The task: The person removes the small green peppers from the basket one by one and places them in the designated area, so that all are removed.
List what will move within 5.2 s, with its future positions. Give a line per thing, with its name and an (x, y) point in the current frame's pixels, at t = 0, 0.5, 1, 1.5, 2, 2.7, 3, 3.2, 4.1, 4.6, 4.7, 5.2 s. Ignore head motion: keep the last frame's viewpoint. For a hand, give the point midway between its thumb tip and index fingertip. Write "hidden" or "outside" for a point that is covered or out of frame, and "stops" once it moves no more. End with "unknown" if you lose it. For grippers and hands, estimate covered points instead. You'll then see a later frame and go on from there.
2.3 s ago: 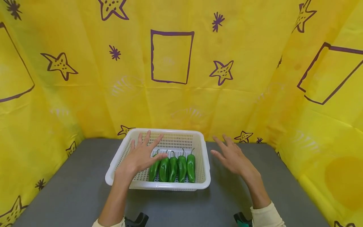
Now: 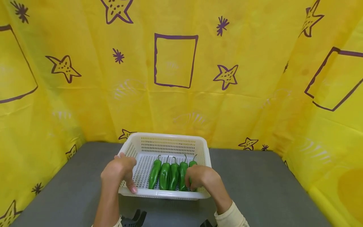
small green pepper: (193, 166) hidden hidden hidden (192, 172) (201, 165) (210, 157) (221, 155) (222, 178) stops

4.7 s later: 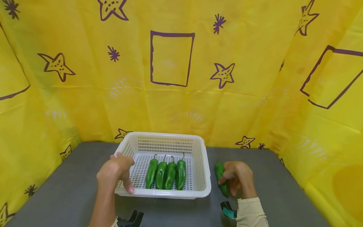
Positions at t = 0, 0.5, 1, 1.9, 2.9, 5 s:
right hand: (223, 187) (223, 187) (224, 188) (221, 166) (191, 163) (178, 187)

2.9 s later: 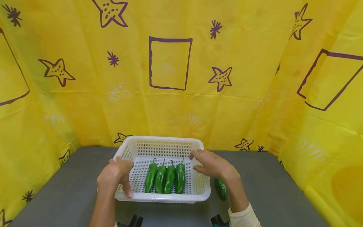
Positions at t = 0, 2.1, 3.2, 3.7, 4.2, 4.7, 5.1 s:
small green pepper: (180, 178) (181, 176) (184, 166) (193, 159) (209, 157) (222, 161) (233, 170)
right hand: (190, 166) (177, 190) (183, 181) (191, 175) (205, 170) (219, 173) (231, 178)

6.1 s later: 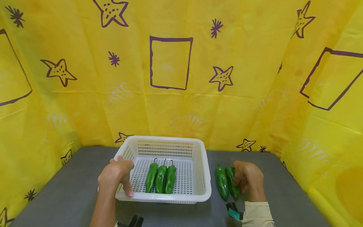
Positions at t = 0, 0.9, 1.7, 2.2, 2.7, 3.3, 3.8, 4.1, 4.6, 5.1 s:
small green pepper: (171, 179) (171, 179) (171, 179) (171, 179) (171, 179) (171, 178) (177, 177) (178, 176) (180, 178) (177, 176)
left hand: (122, 176) (121, 175) (121, 175) (125, 177) (123, 175) (123, 176) (125, 178) stops
right hand: (234, 181) (233, 177) (212, 155) (192, 160) (172, 174) (167, 192) (173, 191) (176, 189) (176, 187) (175, 184)

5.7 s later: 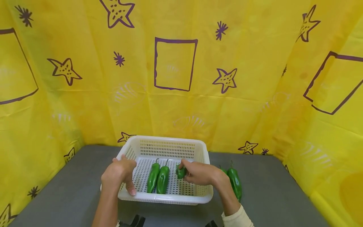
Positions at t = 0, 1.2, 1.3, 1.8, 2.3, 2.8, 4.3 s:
small green pepper: (181, 172) (185, 151) (188, 148) (197, 142) (208, 143) (225, 155) (245, 184)
right hand: (180, 176) (191, 152) (193, 149) (199, 151) (210, 150) (226, 155) (245, 189)

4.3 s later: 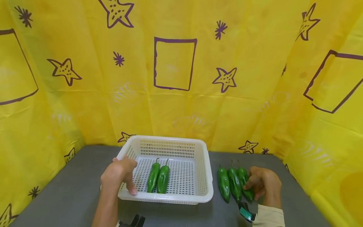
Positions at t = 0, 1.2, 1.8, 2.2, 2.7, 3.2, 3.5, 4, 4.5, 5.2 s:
small green pepper: (163, 179) (163, 179) (163, 179) (163, 179) (163, 179) (163, 179) (163, 179) (168, 179) (172, 177) (179, 164)
right hand: (245, 188) (250, 184) (233, 160) (215, 157) (191, 161) (166, 183) (159, 190) (169, 196) (176, 192) (180, 179)

